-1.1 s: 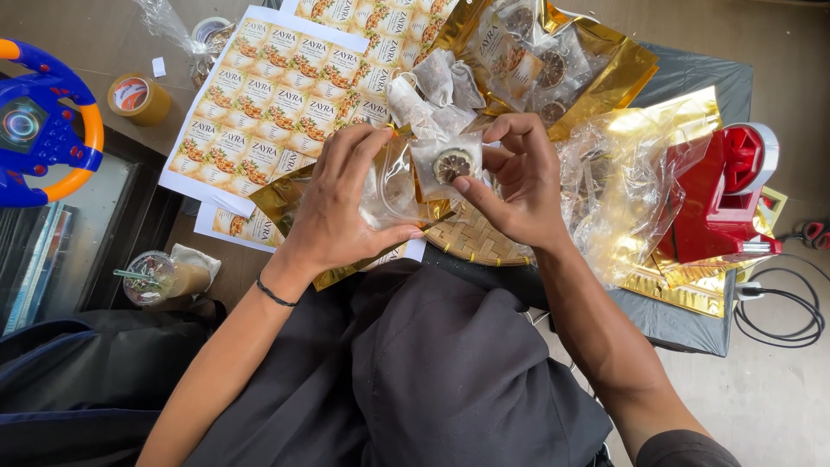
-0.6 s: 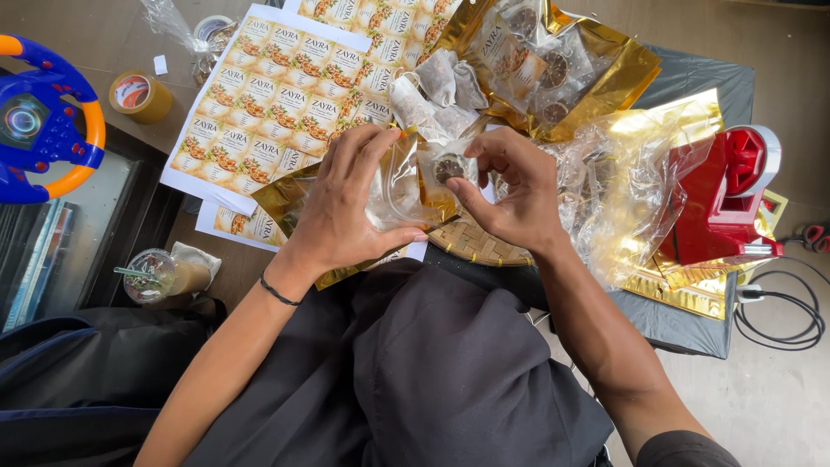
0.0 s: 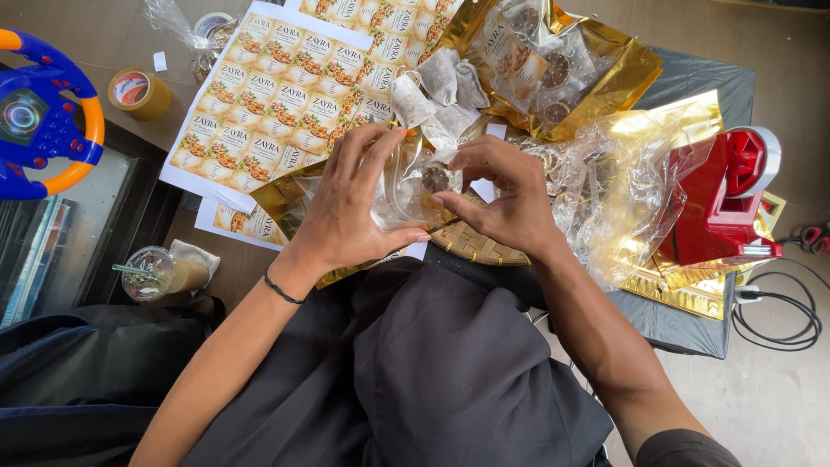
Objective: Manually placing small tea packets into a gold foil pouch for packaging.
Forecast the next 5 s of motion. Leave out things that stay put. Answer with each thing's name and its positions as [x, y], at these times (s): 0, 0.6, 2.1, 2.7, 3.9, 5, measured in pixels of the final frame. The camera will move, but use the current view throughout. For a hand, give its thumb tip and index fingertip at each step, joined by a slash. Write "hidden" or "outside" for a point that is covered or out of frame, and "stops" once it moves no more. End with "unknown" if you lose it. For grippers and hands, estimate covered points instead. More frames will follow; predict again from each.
gold foil pouch with clear window: [357, 205] [356, 207] [358, 208] [361, 211] [376, 192] [362, 153]
left hand: [429, 235]/[404, 132] [433, 243]/[416, 141] [442, 236]/[414, 139] [435, 248]/[411, 133] [325, 138]/[335, 157] [264, 117]/[279, 125]
right hand: [433, 197]/[451, 173] [441, 206]/[402, 176] [423, 239]/[419, 216] [422, 232]/[411, 200] [500, 180]/[459, 155] [490, 211]/[487, 150]

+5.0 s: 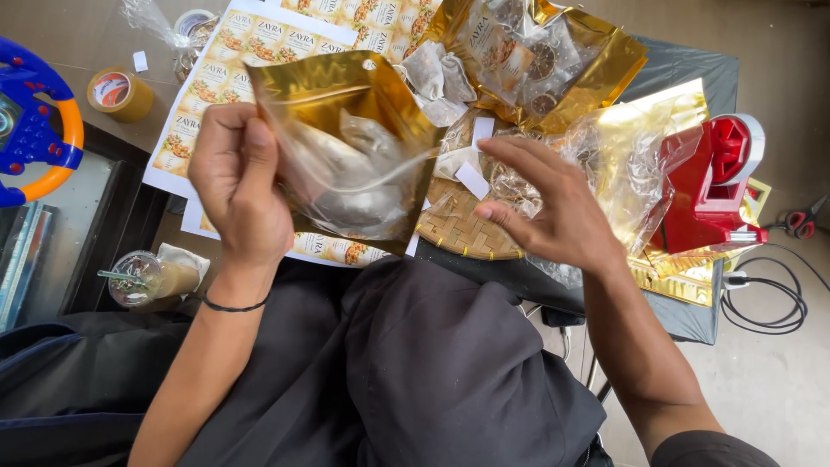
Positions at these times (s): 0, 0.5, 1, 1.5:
gold foil pouch with clear window: [348, 153] [419, 136] [561, 118] [527, 150]
left hand: [246, 120]/[262, 128] [313, 128]/[322, 101] [281, 145]/[268, 132] [270, 158]/[265, 152]
right hand: [478, 208]/[473, 147] [467, 179]/[465, 180] [558, 172]/[574, 180] [461, 243]/[455, 212]

